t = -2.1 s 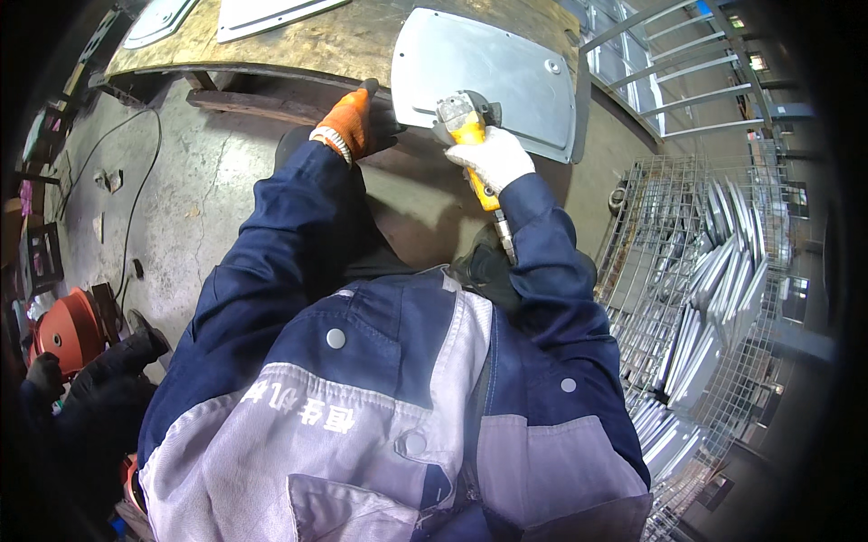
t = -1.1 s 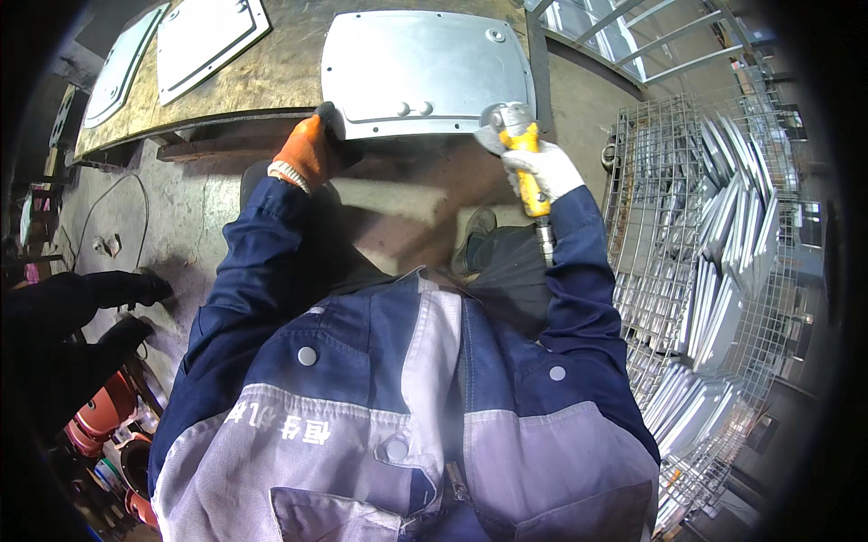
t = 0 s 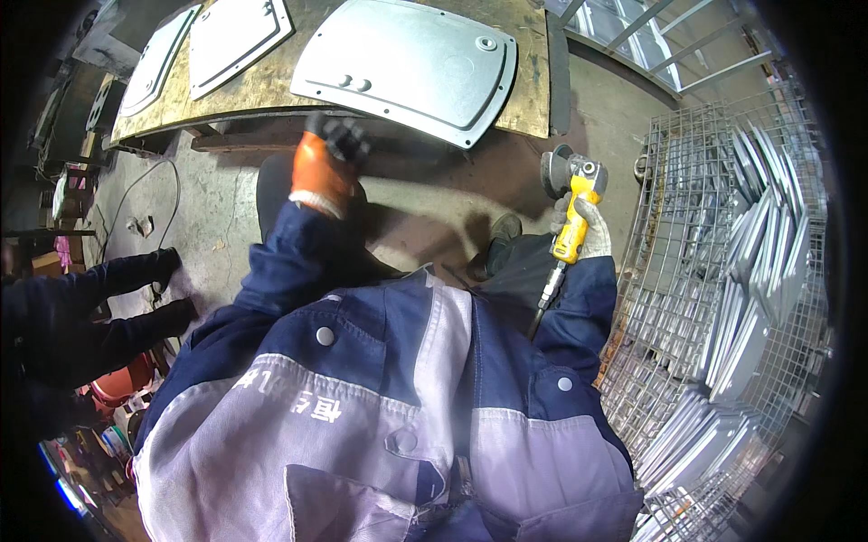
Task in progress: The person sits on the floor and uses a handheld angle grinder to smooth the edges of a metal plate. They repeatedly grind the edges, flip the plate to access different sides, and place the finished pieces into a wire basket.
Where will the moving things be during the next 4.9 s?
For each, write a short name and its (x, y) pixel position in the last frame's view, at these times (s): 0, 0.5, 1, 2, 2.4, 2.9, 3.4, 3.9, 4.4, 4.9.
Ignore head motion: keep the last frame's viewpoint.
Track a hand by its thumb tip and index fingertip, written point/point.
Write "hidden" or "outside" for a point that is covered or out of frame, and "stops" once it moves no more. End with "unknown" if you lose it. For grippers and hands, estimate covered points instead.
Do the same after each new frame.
yellow angle grinder: (579, 201) (583, 205) (496, 209) (477, 156) (498, 167) (408, 189) (515, 164) (529, 216) (439, 191) (438, 179)
silver metal plate: (407, 68) (393, 77) (389, 66) (390, 74) (390, 74) (390, 74) (390, 74) (377, 81) stops
left hand: (318, 117)/(336, 118) (385, 174)/(397, 155) (330, 121)/(344, 115) (476, 232)/(491, 222) (475, 256)/(500, 238) (416, 274)/(431, 257) (473, 249)/(492, 229) (366, 161)/(363, 148) (356, 182)/(381, 179) (393, 208)/(422, 206)
right hand: (580, 203)/(566, 195) (582, 207)/(570, 198) (482, 227)/(484, 221) (460, 168)/(468, 162) (479, 183)/(483, 171) (395, 218)/(410, 192) (494, 169)/(501, 163) (510, 226)/(515, 219) (417, 207)/(428, 192) (420, 192)/(431, 187)

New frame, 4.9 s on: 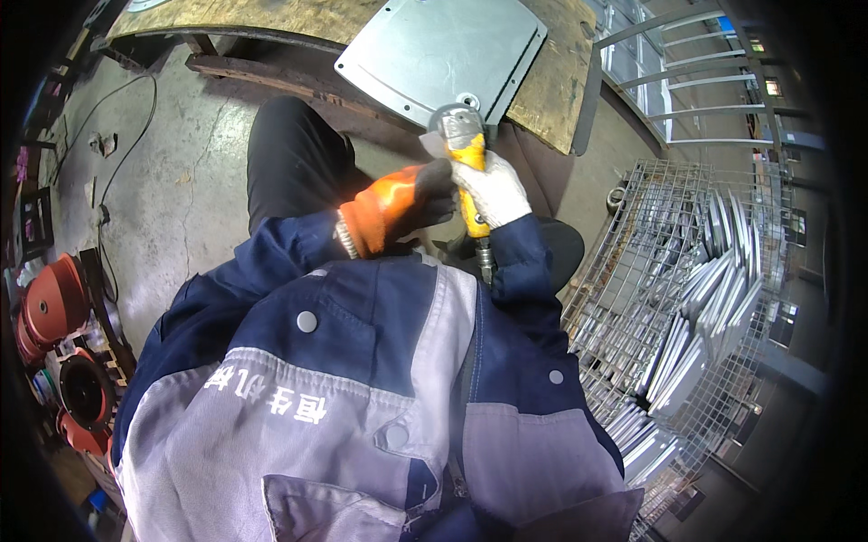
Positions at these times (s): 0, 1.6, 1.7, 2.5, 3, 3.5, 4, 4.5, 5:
yellow angle grinder: (468, 163) (531, 245) (529, 245) (466, 167) (436, 143) (475, 150) (534, 154) (557, 174) (407, 167)
silver metal plate: (445, 54) (436, 61) (439, 63) (460, 64) stops
left hand: (436, 180)/(461, 185) (385, 112)/(400, 111) (385, 116)/(396, 115) (369, 133)/(389, 135) (406, 167)/(442, 168) (468, 179)/(494, 177) (530, 204)/(547, 186) (554, 187)/(559, 200) (418, 187)/(429, 189)
right hand: (450, 170)/(456, 168) (518, 249)/(517, 244) (516, 251)/(515, 247) (446, 183)/(457, 174) (416, 160)/(427, 149) (456, 161)/(466, 154) (518, 155)/(519, 148) (542, 172)/(539, 163) (405, 187)/(411, 175)

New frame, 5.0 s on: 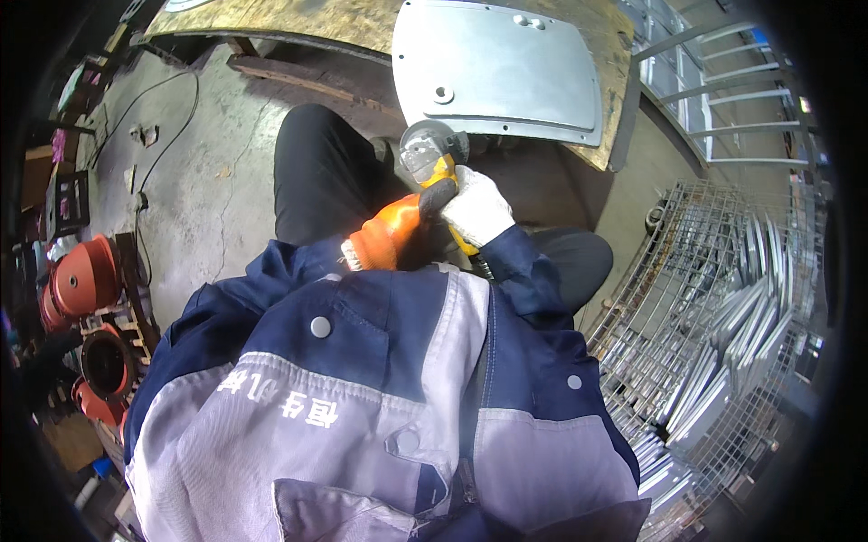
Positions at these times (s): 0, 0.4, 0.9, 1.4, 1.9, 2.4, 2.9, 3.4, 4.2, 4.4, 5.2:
yellow angle grinder: (439, 176) (488, 182) (526, 183) (593, 203) (583, 187) (503, 184) (477, 194) (503, 172) (620, 188) (630, 244) (639, 289)
silver metal plate: (495, 70) (495, 70) (495, 70) (495, 70) (495, 70) (495, 70) (495, 70) (495, 70) (495, 70) (500, 72) (490, 99)
left hand: (448, 197)/(461, 199) (499, 192)/(507, 210) (539, 227)/(549, 195) (545, 201)/(550, 215) (577, 209)/(574, 225) (492, 219)/(500, 233) (442, 227)/(461, 230) (489, 209)/(502, 210) (548, 187)/(556, 194) (469, 115)/(481, 124) (423, 113)/(435, 108)
right hand: (437, 196)/(445, 185) (482, 198)/(488, 184) (518, 199)/(524, 186) (588, 195)/(579, 195) (577, 178)/(566, 179) (492, 183)/(485, 184) (473, 200)/(463, 193) (484, 183)/(492, 176) (615, 179)/(607, 182) (644, 251)/(625, 234) (648, 303)/(635, 290)

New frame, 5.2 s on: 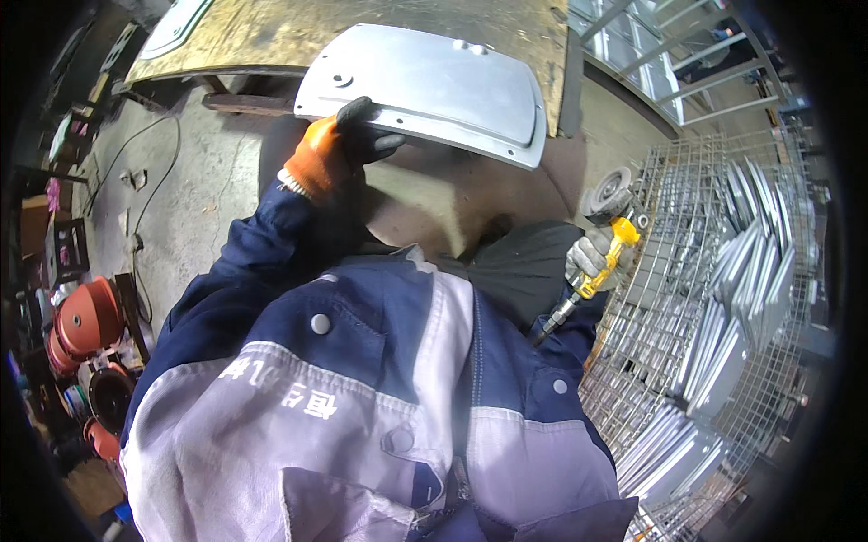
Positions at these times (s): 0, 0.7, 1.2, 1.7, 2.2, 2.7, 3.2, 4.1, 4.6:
yellow angle grinder: (613, 244) (516, 191) (429, 170) (508, 149) (478, 184) (354, 115) (423, 124) (351, 144) (508, 146)
silver metal plate: (425, 89) (405, 55) (405, 55) (405, 55) (377, 54) stops
left hand: (360, 111)/(374, 107) (385, 157)/(404, 154) (424, 226)/(439, 217) (417, 167)/(428, 151) (291, 96)/(313, 94) (310, 149)/(356, 144) (403, 141)/(434, 141) (368, 206)/(368, 189) (426, 147)/(446, 145)
right hand: (627, 257)/(609, 246) (509, 197)/(507, 195) (414, 190)/(425, 175) (486, 157)/(494, 155) (460, 201)/(470, 190) (334, 129)/(351, 131) (401, 130)/(413, 132) (330, 160)/(353, 148) (490, 149)/(493, 152)

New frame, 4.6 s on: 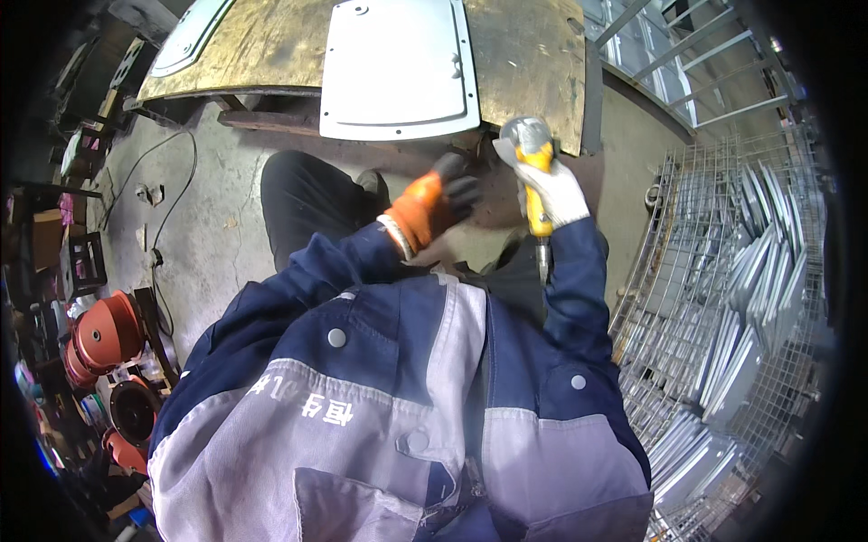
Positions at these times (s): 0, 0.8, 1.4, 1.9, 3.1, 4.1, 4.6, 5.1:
yellow angle grinder: (534, 168) (580, 222) (616, 248) (600, 239) (583, 342) (588, 340) (607, 293) (596, 267)
silver metal plate: (397, 65) (341, 59) (328, 63) (303, 9) (279, 30) stops
silver metal plate: hidden hidden hidden hidden (690, 480) (709, 468) (769, 379) (538, 88)
left hand: (453, 170)/(473, 166) (265, 121)/(287, 118) (264, 102)/(261, 103) (269, 57)/(270, 45) (696, 447)/(678, 443) (727, 443)/(722, 447) (785, 324)/(786, 326) (519, 128)/(515, 114)
right hand: (517, 172)/(519, 173) (592, 233)/(573, 218) (630, 260)/(607, 237) (608, 242)/(588, 229) (600, 341)/(585, 330) (598, 344)/(586, 334) (612, 298)/(600, 291) (599, 267)/(587, 262)

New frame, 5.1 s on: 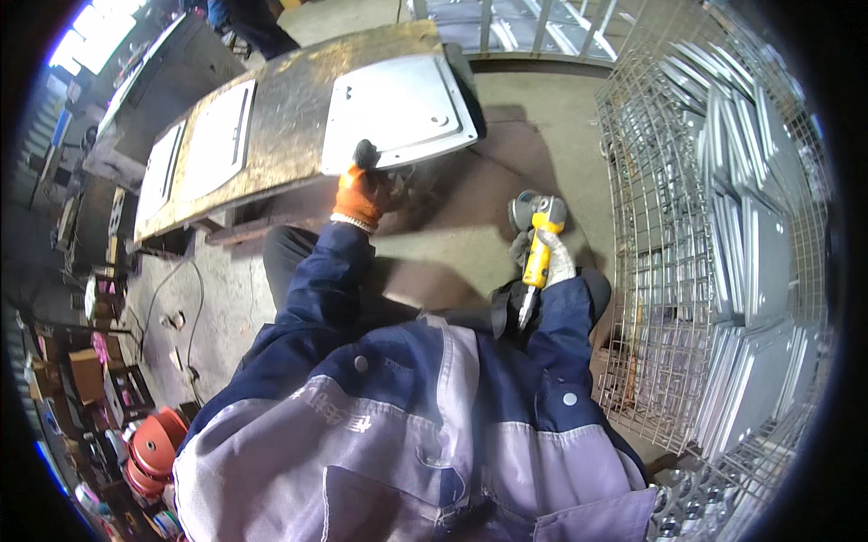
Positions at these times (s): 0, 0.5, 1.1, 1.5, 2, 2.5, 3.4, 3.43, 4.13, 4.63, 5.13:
yellow angle grinder: (541, 234) (490, 233) (357, 216) (390, 223) (478, 216) (388, 201) (450, 204) (455, 203) (504, 240) (446, 239) (431, 233)
silver metal plate: (396, 112) (387, 133) (387, 133) (387, 133) (387, 133) (387, 133) (387, 133) (387, 133) (368, 150) (359, 128) (345, 149)
left hand: (389, 153)/(386, 144) (406, 227)/(436, 238) (338, 230)/(376, 226) (376, 234)/(409, 238) (471, 231)/(488, 240) (384, 212)/(410, 224) (441, 210)/(464, 229) (448, 210)/(470, 232) (349, 211)/(359, 210) (310, 183)/(317, 181) (311, 200)/(317, 196)
right hand: (541, 232)/(531, 235) (482, 239)/(478, 232) (351, 224)/(358, 218) (377, 232)/(392, 227) (482, 219)/(481, 220) (381, 201)/(381, 199) (439, 204)/(444, 206) (445, 203)/(451, 205) (492, 243)/(496, 242) (435, 253)/(442, 246) (417, 251)/(426, 239)

